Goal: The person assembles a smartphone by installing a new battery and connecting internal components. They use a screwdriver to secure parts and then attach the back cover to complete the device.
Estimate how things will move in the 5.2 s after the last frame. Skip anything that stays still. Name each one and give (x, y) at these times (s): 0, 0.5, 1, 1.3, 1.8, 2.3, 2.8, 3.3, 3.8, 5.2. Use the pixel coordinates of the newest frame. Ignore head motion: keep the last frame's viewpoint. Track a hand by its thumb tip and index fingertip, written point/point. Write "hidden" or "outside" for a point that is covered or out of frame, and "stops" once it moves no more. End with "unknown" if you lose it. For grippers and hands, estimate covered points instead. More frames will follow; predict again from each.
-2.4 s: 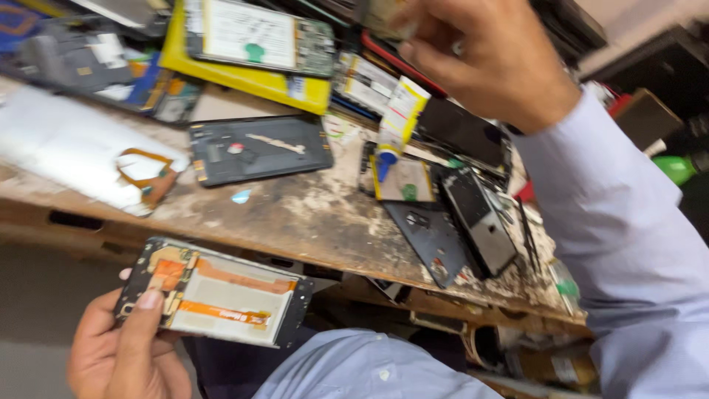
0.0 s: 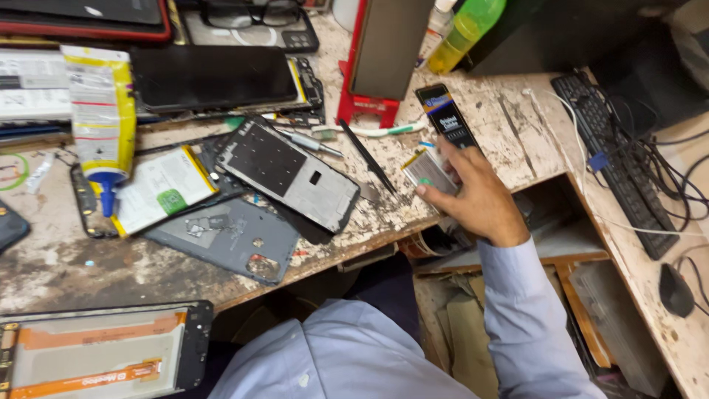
open smartphone body: (94, 352) (89, 343) (96, 338) (74, 348) (54, 352) (74, 342) (56, 352) (61, 341) (35, 384) (10, 393)
white battery with green sticker: (428, 174) (430, 170) (411, 184) (180, 320) (147, 335) (129, 337) (113, 341) (95, 356) outside outside
left hand: (58, 360)/(57, 346) (14, 355)/(8, 341) (0, 347)/(29, 331) outside/(16, 333) outside/(7, 340) outside/(5, 338) outside outside outside outside
right hand: (419, 195)/(440, 145) (419, 190)/(438, 165) (408, 203)/(434, 165) (200, 324)/(210, 274) (169, 338)/(179, 291) (148, 336)/(157, 294) (140, 334)/(125, 272) (140, 330)/(142, 279) (49, 333)/(21, 277) (41, 339)/(24, 293)

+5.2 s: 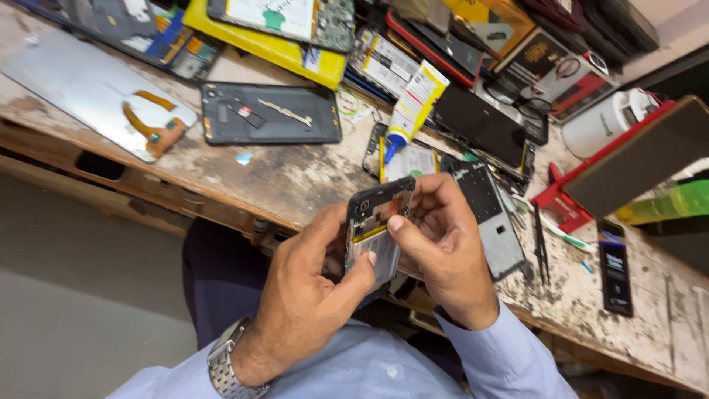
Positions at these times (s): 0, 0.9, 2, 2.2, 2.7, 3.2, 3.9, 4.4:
open smartphone body: (377, 238) (271, 235) (310, 246) (310, 249) (310, 250) (313, 254) (319, 259) (319, 260)
white battery with green sticker: (374, 258) (280, 248) (310, 265) (310, 267) (311, 269) (314, 272) (319, 276) (321, 277)
thin silver metal bracket: hidden (268, 105) (295, 224) (299, 227) (311, 222) (312, 225) (317, 232) (321, 228)
left hand: (371, 258)/(369, 206) (262, 238)/(249, 202) (301, 233)/(300, 194) (298, 225)/(304, 201) (293, 219)/(301, 205) (298, 225)/(304, 210) (308, 232)/(312, 219) (305, 239)/(290, 191)
right hand: (393, 222)/(403, 195) (304, 119)/(314, 112) (355, 223)/(343, 211) (352, 223)/(342, 213) (373, 223)/(366, 201) (351, 233)/(355, 212) (350, 235)/(357, 223) (364, 232)/(371, 219)

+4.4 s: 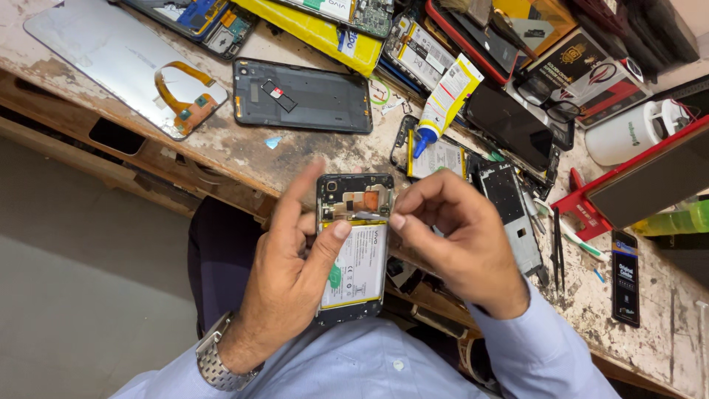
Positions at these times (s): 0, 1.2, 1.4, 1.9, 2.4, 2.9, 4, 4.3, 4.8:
thin silver metal bracket: (361, 216) (364, 223) (363, 223) (364, 227) (351, 276) (367, 268) (363, 225) (367, 223) (360, 224)
left hand: (341, 227)/(329, 178) (351, 231)/(348, 220) (353, 233)/(351, 205) (358, 239)/(328, 161) (365, 243)/(329, 160) (345, 229)/(335, 166) (352, 236)/(339, 169) (355, 237)/(343, 166) (340, 231)/(338, 167)
right hand: (397, 224)/(405, 212) (392, 226)/(408, 220) (399, 222)/(414, 219) (398, 227)/(408, 224) (386, 260)/(397, 255) (398, 253)/(408, 252) (398, 225)/(409, 222) (397, 224)/(409, 221) (390, 229)/(410, 218)

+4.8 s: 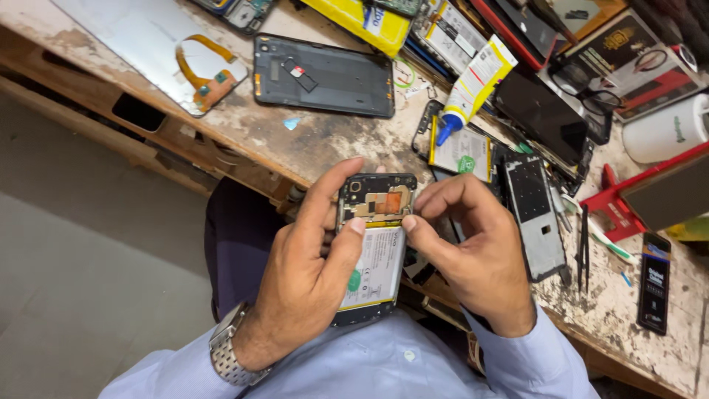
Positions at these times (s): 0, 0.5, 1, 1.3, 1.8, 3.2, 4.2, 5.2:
open smartphone body: (370, 248) (370, 250) (368, 255) (376, 261) (339, 233) (342, 218) stops
white battery with green sticker: (369, 266) (372, 267) (370, 272) (379, 281) (342, 259) (344, 231) stops
thin silver metal bracket: (377, 217) (376, 219) (372, 221) (380, 225) (337, 211) (345, 175) stops
silver precision screwdriver: (555, 201) (555, 201) (555, 201) (555, 201) (555, 201) (567, 183) (428, 112) (439, 150)
left hand: (356, 224)/(355, 158) (354, 227)/(349, 160) (354, 226)/(344, 157) (358, 237)/(370, 195) (332, 226)/(334, 191) (341, 189)/(350, 156) (335, 190)/(341, 153) (348, 178)/(357, 163)
right hand: (408, 222)/(429, 212) (404, 215)/(415, 180) (408, 219)/(411, 180) (413, 224)/(427, 183) (543, 221)/(544, 199) (594, 197)/(588, 185) (412, 120)/(441, 76) (430, 159)/(474, 114)

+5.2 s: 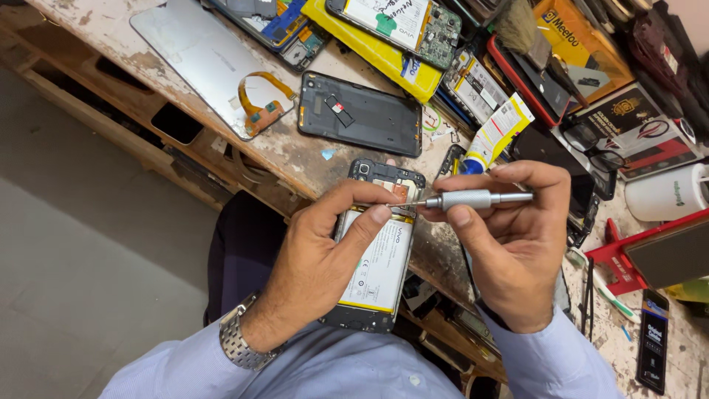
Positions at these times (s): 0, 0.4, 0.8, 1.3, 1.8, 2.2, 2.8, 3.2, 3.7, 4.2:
silver precision screwdriver: (465, 199) (466, 216) (463, 227) (457, 234) (442, 231) (430, 236) (426, 224) (417, 221) (421, 222) hidden
left hand: (387, 211)/(395, 200) (385, 215)/(390, 208) (387, 217)/(392, 207) (381, 238)/(391, 184) (382, 239)/(392, 185) (381, 239)/(393, 185) (373, 238)/(386, 184) (372, 239)/(385, 186) (376, 240)/(387, 185) (379, 241)/(390, 185)
right hand: (460, 206)/(504, 172) (455, 221)/(506, 192) (447, 236)/(502, 210) (442, 246)/(487, 220) (432, 245)/(469, 218) (414, 245)/(439, 216) (436, 243)/(457, 221) (427, 250)/(439, 220) (424, 236)/(436, 212) (418, 251)/(403, 210)

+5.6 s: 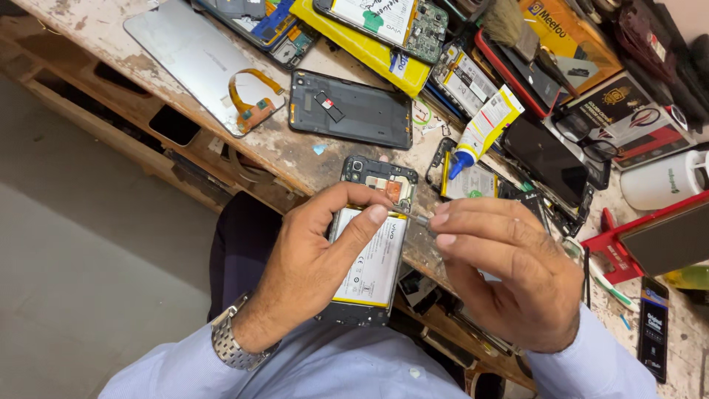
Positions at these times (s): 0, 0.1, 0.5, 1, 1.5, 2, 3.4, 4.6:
silver precision screwdriver: (430, 224) (430, 225) (437, 227) (436, 229) (443, 231) (451, 230) (447, 229) (447, 222)
left hand: (381, 212)/(386, 208) (381, 212)/(386, 208) (381, 214)/(389, 204) (383, 217)/(386, 210) (380, 217)/(390, 201) (373, 225)/(385, 189) stops
right hand: (439, 241)/(450, 234) (438, 244)/(451, 236) (443, 242)/(460, 233) (442, 246)/(457, 236) (454, 245)/(470, 232) (455, 240)/(470, 228) (457, 249)/(481, 234) (463, 242)/(448, 205)

